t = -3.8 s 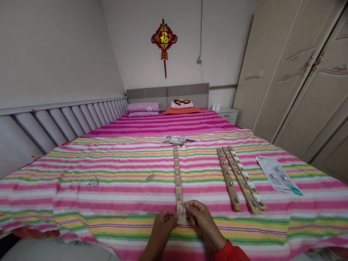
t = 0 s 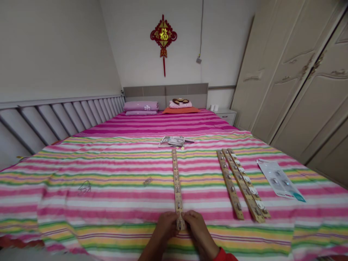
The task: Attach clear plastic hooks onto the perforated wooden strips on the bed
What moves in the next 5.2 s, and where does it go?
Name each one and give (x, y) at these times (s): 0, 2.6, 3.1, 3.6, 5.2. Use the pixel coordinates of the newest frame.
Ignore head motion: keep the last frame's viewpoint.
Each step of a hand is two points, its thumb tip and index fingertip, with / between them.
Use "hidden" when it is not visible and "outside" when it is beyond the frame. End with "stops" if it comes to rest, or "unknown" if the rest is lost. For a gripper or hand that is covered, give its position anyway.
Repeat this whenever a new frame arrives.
perforated wooden strip: (177, 185) (224, 184) (221, 181) stops
clear plastic adhesive hook: (180, 221) (228, 219) (232, 220) hidden hidden
right hand: (182, 212)/(185, 220) (234, 222)/(233, 220) unknown

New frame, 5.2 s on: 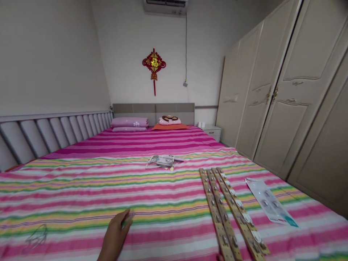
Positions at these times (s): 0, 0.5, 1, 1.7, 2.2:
perforated wooden strip: (212, 210) (187, 205) (163, 200) (132, 182) (125, 177)
clear plastic adhesive hook: hidden hidden (178, 242) (138, 214) (129, 207)
small clear backing film: (130, 214) (122, 210) (97, 214) (91, 214) (91, 214)
left hand: (133, 217)/(132, 210) (123, 212)/(123, 211) (92, 208)/(92, 207) (129, 199)/(134, 205) (122, 193)/(125, 200)

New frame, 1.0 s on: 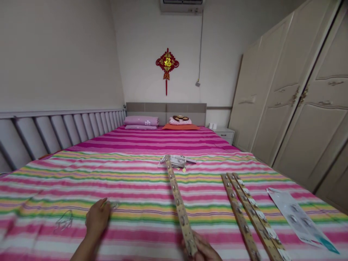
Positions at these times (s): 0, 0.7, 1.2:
perforated wooden strip: (178, 201) (148, 179) (140, 174)
clear plastic adhesive hook: (190, 244) (151, 211) (142, 203)
left hand: (110, 200)/(110, 199) (145, 196)/(149, 202) (138, 189)/(140, 196)
right hand: (192, 236)/(186, 230) (148, 206)/(147, 200) (140, 200)/(139, 196)

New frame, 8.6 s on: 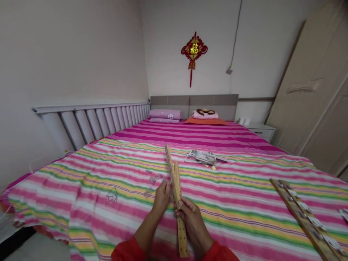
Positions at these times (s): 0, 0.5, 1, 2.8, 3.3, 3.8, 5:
perforated wooden strip: (173, 176) (174, 177) (175, 182) hidden (192, 199) (190, 202) (190, 202)
perforated wooden strip: (299, 217) (299, 217) (299, 217) (299, 217) (299, 217) (299, 217) (263, 217)
left hand: (170, 182)/(170, 190) (166, 165)/(169, 168) (164, 162)/(166, 170) (154, 163)/(155, 167) (192, 209)/(192, 200) (191, 226)/(193, 213) (184, 218)/(183, 209)
right hand: (178, 200)/(176, 196) (181, 204)/(178, 197) (184, 214)/(180, 206) unknown

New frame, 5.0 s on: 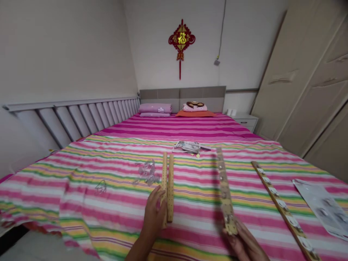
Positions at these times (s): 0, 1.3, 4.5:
perforated wooden strip: (224, 188) (147, 157) (175, 186)
left hand: (165, 198)/(165, 191) (138, 162)/(140, 166) (176, 196)/(174, 183)
right hand: (232, 235)/(230, 218) (149, 174)/(147, 170) (176, 221)/(175, 207)

